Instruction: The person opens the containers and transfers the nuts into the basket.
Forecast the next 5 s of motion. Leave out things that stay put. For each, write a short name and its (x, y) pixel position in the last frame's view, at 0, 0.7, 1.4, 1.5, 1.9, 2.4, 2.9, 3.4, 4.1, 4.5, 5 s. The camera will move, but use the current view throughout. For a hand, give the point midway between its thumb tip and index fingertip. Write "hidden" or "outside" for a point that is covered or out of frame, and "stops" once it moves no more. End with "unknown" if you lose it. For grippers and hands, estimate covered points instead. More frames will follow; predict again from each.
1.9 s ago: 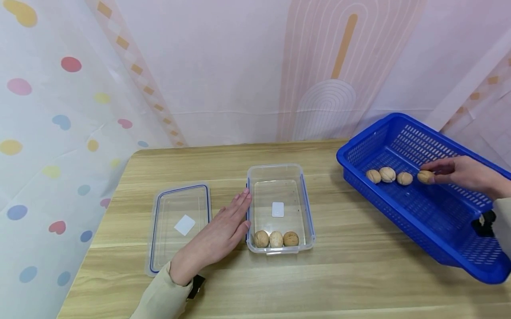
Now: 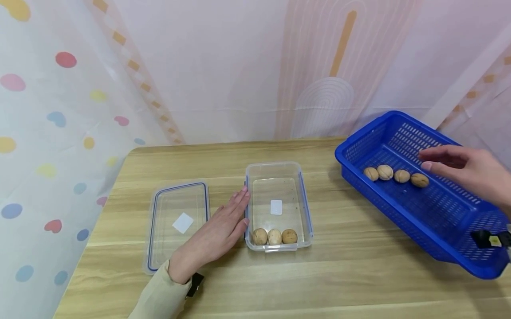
right hand: (406, 159) (384, 171) (345, 187) (339, 190) (311, 200) (276, 214) (256, 219) (248, 223) (244, 229) (245, 234) (247, 236)

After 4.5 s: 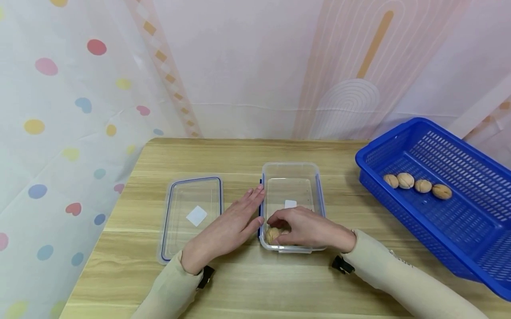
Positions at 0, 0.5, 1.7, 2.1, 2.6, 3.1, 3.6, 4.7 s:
tan walnut: (273, 236) (273, 236) (280, 224) (291, 217) (309, 212) (335, 208) (365, 203) (446, 202)
right hand: (258, 232) (260, 234) (267, 220) (278, 216) (297, 210) (324, 205) (352, 201) (436, 196)

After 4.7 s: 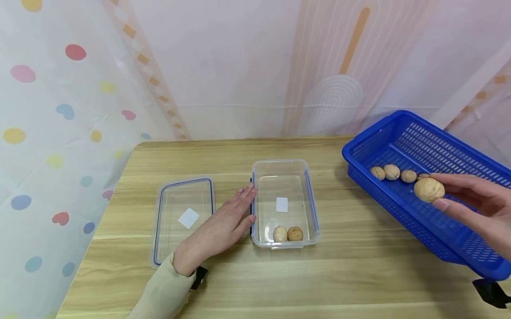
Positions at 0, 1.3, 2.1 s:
tan walnut: (429, 190) (421, 164) (403, 177)
right hand: (419, 185) (408, 161) (388, 173)

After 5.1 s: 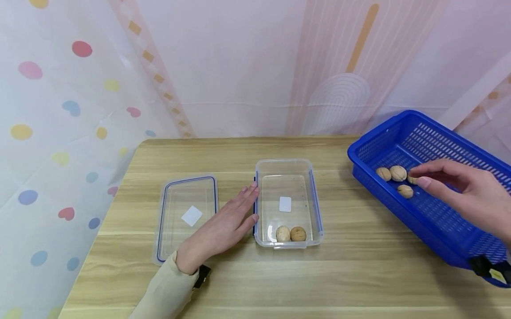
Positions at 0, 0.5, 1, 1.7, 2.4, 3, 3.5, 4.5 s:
right hand: (401, 177) (376, 186) (336, 198) (290, 211) (267, 217) (263, 226) (267, 232) (267, 230)

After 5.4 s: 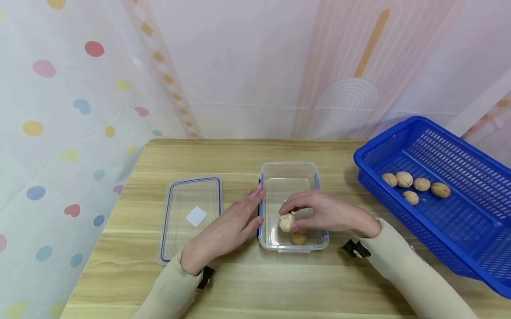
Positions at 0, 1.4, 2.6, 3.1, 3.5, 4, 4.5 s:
pale walnut: (287, 222) (323, 209) (426, 200) (473, 199) (466, 178) (457, 156) (439, 153)
right hand: (274, 220) (312, 205) (414, 195) (459, 187) unknown

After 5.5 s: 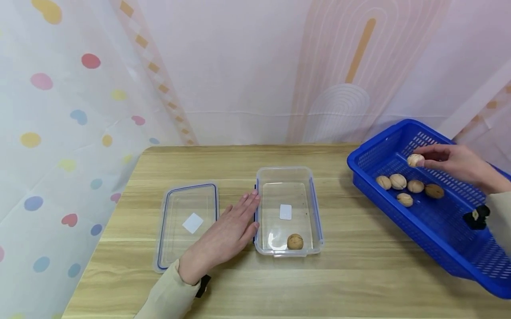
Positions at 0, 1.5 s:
pale walnut: (416, 160) (408, 172)

